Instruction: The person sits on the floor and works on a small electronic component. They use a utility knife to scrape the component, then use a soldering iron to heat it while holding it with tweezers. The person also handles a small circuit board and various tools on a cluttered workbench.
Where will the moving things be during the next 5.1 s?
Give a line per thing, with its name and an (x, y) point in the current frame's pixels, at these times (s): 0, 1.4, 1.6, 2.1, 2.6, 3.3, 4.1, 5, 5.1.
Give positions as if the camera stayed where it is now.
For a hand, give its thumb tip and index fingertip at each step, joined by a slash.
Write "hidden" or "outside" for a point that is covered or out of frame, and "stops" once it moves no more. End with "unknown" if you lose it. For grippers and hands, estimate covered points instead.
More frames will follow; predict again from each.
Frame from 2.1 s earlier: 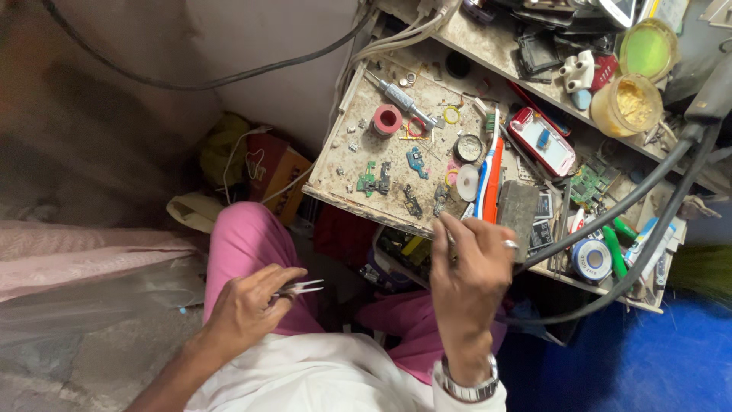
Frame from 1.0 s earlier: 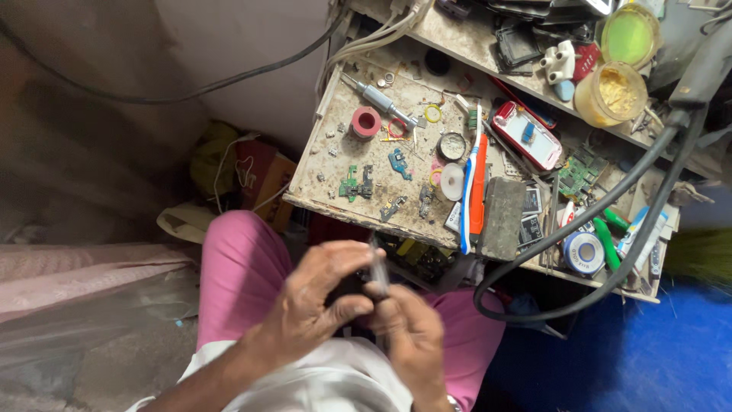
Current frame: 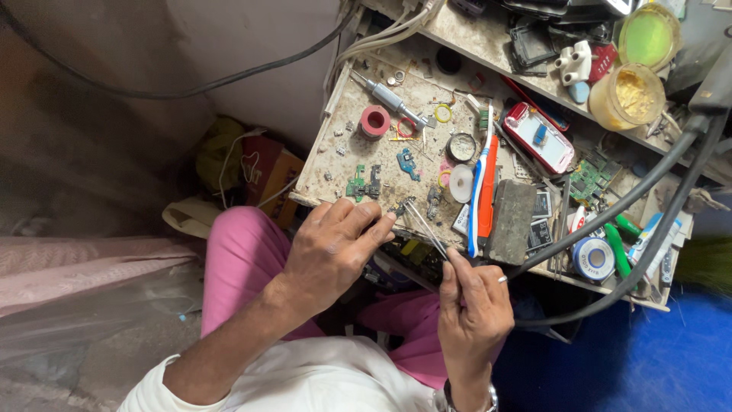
metal tweezers: (429, 232) (471, 273) (468, 270) (459, 293) (485, 312) (488, 307) (493, 309) (482, 327) (490, 329)
left hand: (388, 239)/(391, 214) (372, 219)/(352, 234) (320, 264)/(303, 278) (261, 283)/(238, 241) (271, 257)/(237, 216) (268, 254)/(237, 214) (268, 250)/(239, 213) (230, 213)/(225, 208) (239, 195)/(235, 190)
right hand: (447, 264)/(454, 250) (485, 302)/(493, 289) (484, 301)/(490, 285) (475, 311)/(483, 306) (525, 321)/(508, 304) (482, 313)/(504, 301) (488, 313)/(511, 303) (484, 327)/(484, 320) (490, 324)/(491, 309)

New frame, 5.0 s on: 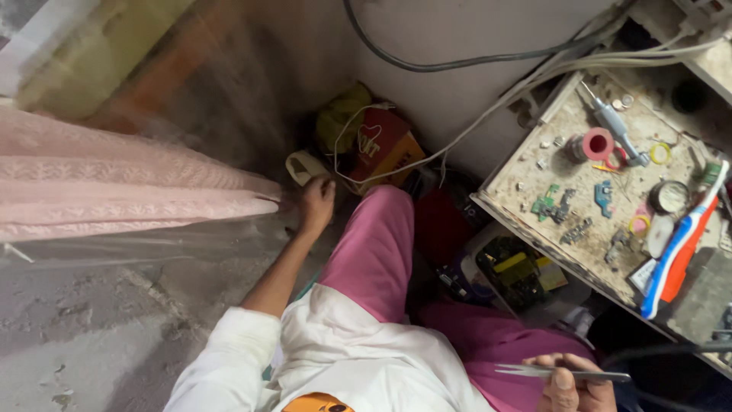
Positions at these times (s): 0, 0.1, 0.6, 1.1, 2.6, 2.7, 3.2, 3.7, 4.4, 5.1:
metal tweezers: (560, 373) (562, 377) (550, 385) (539, 393) (500, 322) (500, 322) (505, 325) (506, 324) (541, 327) (584, 335)
small yellow circuit board: hidden hidden hidden (365, 148) (457, 298) (457, 298) (463, 301) (466, 300) (503, 302) (545, 300)
left hand: (334, 177)/(330, 170) (345, 161)/(342, 156) (357, 148)/(351, 148) (355, 154)/(361, 157) (443, 288)/(443, 298) (443, 287)/(443, 299) (448, 287)/(450, 300) (451, 290)/(454, 300) (487, 295)/(483, 287) (537, 242)/(539, 221)
right hand: (564, 375)/(564, 367) (565, 372)/(568, 356) (547, 383)/(552, 375) (540, 383)/(543, 374) (467, 313)/(468, 302) (467, 315)/(468, 304) (472, 318)/(473, 307) (475, 318)/(475, 307) (508, 316)/(506, 307) (548, 315)/(554, 310)

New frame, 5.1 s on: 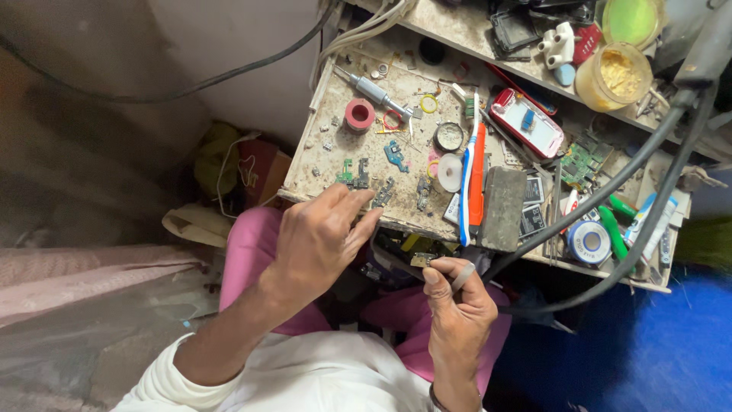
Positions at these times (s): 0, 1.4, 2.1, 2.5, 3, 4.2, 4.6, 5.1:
metal tweezers: (461, 278) (460, 277) (463, 277) (462, 277) (460, 279) (441, 269) stops
small yellow circuit board: (422, 260) (423, 260) (425, 260) (424, 261) (423, 263) (402, 252) stops
left hand: (377, 213)/(371, 193) (390, 208)/(371, 193) (386, 208)/(375, 197) (378, 200)/(382, 184) (387, 206)/(368, 202) (391, 261)/(393, 239) stops
right hand: (427, 272)/(433, 266) (429, 273)/(433, 266) (431, 273)/(435, 266) (431, 273)/(434, 266) (429, 274)/(433, 268) (409, 265)/(414, 257) stops

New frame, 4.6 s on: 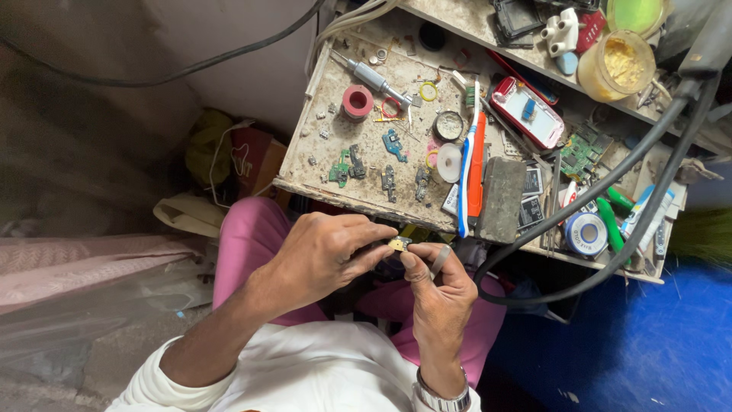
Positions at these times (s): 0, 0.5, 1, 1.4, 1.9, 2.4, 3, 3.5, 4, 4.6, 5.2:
metal tweezers: (438, 261) (439, 262) (442, 263) (458, 270) (461, 271) (459, 284) (479, 253) (498, 221) (500, 158) (494, 159) (442, 247)
small yellow circuit board: (399, 244) (400, 245) (398, 232) (407, 147) stops
left hand: (387, 255)/(389, 232) (387, 255)/(389, 232) (387, 240)/(388, 220) (405, 151)/(393, 144) (394, 147)/(381, 145) (338, 207)/(338, 191) (314, 263)/(316, 249) (345, 241)/(344, 229) (425, 140)/(425, 136) (422, 144)/(426, 140) (375, 198)/(383, 183)
right hand: (405, 257)/(410, 248) (405, 257)/(410, 250) (412, 259)/(416, 248) (435, 265)/(431, 256) (440, 264)/(435, 257) (503, 275)/(459, 261) (469, 242)/(470, 226) (498, 222)/(501, 206) (478, 142)/(488, 126) (471, 143)/(481, 126) (434, 244)/(444, 229)

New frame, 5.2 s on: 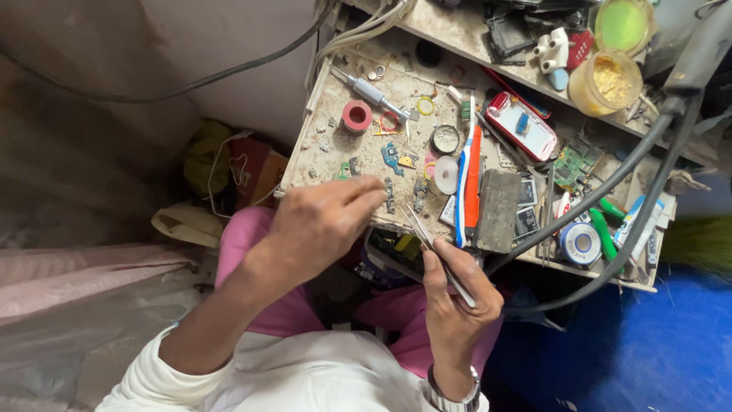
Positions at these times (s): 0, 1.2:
right hand: (432, 253)/(442, 239) (416, 255)/(421, 246)

